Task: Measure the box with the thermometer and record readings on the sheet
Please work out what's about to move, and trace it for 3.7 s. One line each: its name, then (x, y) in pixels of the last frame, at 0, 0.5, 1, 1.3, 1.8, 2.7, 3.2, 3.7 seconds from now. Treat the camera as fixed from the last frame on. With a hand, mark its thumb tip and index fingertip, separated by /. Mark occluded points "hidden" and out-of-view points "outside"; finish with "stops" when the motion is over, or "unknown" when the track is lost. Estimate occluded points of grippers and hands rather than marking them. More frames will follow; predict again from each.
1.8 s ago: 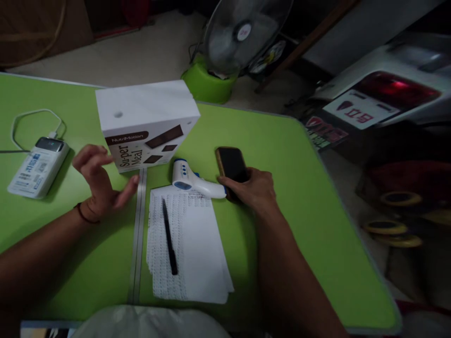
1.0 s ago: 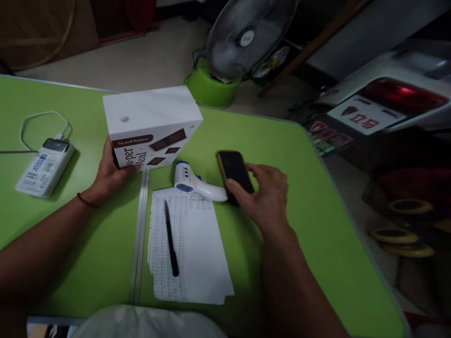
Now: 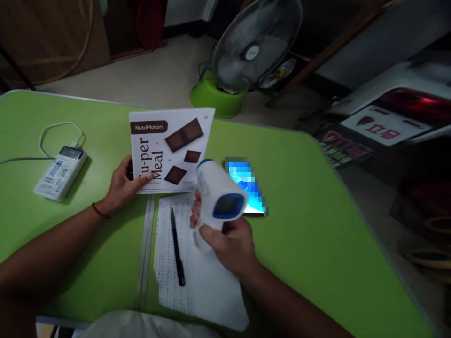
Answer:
white NutriMotion Super Meal box: (169, 150) (179, 151) (177, 150) (177, 150) (176, 150) (175, 141) stops
white and blue infrared thermometer: (215, 201) (187, 203) (187, 203) (186, 203) (184, 204) (204, 193) stops
black pen: (177, 248) (177, 248) (177, 248) (177, 248) (177, 248) (179, 248) (217, 239) (227, 231)
left hand: (155, 175)/(147, 158) (160, 186)/(153, 157) (160, 186)/(154, 161) (160, 186)/(154, 161) (158, 184)/(147, 154) (164, 200)/(150, 181) (177, 234)/(175, 207) (174, 228)/(169, 210)
right hand: (195, 220)/(198, 205) (177, 216)/(175, 213) (179, 216)/(174, 214) (180, 216)/(175, 215) (174, 214)/(173, 208) (173, 233)/(176, 223) (203, 228)/(209, 206) (191, 218)/(190, 215)

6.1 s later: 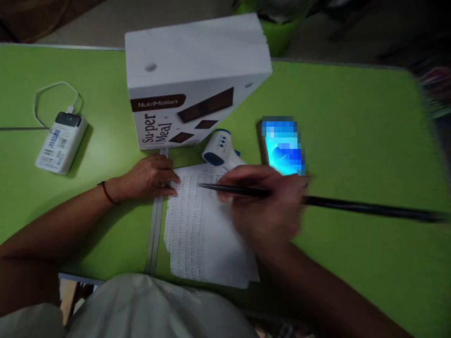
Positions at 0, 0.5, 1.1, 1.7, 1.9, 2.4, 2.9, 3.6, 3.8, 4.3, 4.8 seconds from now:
black pen: (310, 201) (250, 201) (241, 200) (239, 201) (239, 201) (240, 202) (242, 203) stops
right hand: (237, 172)/(211, 171) (200, 185)/(201, 188) (196, 184)/(197, 190) (196, 186)/(198, 190) (196, 187)/(198, 192) stops

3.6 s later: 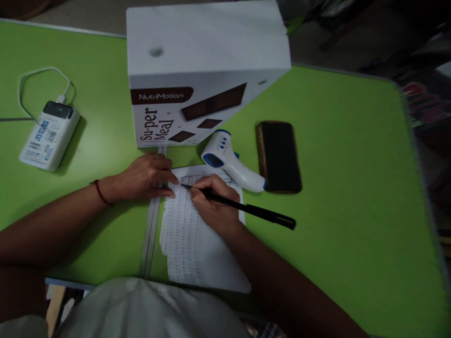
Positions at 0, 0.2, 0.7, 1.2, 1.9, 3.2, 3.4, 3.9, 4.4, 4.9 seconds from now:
black pen: (238, 206) (240, 206) (237, 207) (239, 208) (237, 207) (240, 212) (241, 211) (238, 212) stops
right hand: (192, 189)/(196, 194) (194, 188)/(197, 194) (192, 190)/(194, 195) (193, 190)/(196, 195) (191, 192)/(195, 197) (191, 196)/(196, 202) (192, 194)/(198, 200) (190, 197)/(195, 203) (195, 197)/(200, 203) (191, 198)/(195, 204)

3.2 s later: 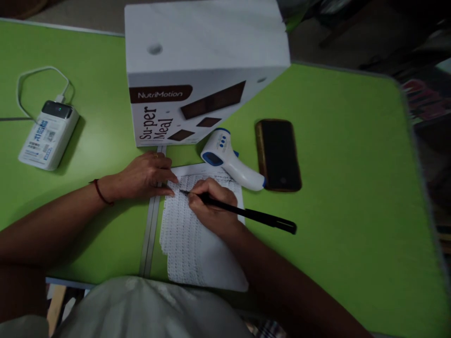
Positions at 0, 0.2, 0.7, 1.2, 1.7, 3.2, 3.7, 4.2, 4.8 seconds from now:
white NutriMotion Super Meal box: (200, 72) (200, 72) (200, 72) (200, 72) (200, 72) (200, 72) (200, 72) (176, 92) (188, 119)
white and blue infrared thermometer: (228, 159) (228, 159) (228, 159) (228, 159) (228, 159) (228, 159) (228, 159) (211, 151) (240, 169)
black pen: (239, 210) (241, 209) (238, 211) (243, 213) (240, 213) (240, 222) (200, 221) (176, 229) (176, 229)
left hand: (177, 195)/(176, 183) (177, 195)/(175, 183) (177, 195)/(175, 183) (178, 196)/(175, 183) (176, 195)/(175, 183) (178, 196)/(175, 183) (170, 173)/(164, 165) (154, 140)/(131, 93) (162, 151)/(144, 124)
right hand: (191, 195)/(196, 201) (192, 193)/(198, 199) (190, 196)/(195, 202) (195, 196)/(200, 202) (191, 197)/(195, 203) (192, 203)/(197, 209) (183, 195)/(169, 196) (215, 165)/(214, 146) (201, 188)/(204, 177)

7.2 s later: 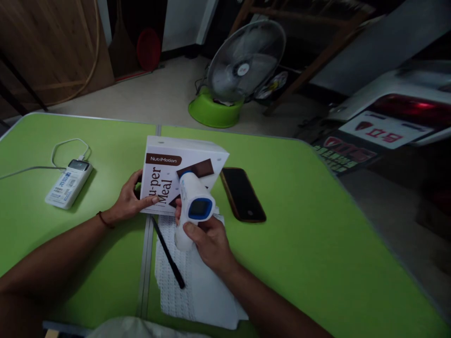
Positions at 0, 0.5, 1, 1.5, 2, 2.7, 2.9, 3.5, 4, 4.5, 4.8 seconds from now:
white NutriMotion Super Meal box: (182, 177) (173, 162) (164, 147) stops
white and blue infrared thermometer: (193, 207) (189, 197) (194, 192) (200, 197) stops
black pen: (168, 254) (168, 254) (168, 254) (180, 232) (212, 231) (227, 227) (219, 225) (216, 231) stops
right hand: (178, 222)/(175, 213) (187, 209)/(189, 194) (186, 214)/(190, 204) (185, 229)/(169, 221) (196, 221)/(189, 213) (194, 220)/(196, 219) (189, 221)/(191, 220) (188, 220)/(191, 225) stops

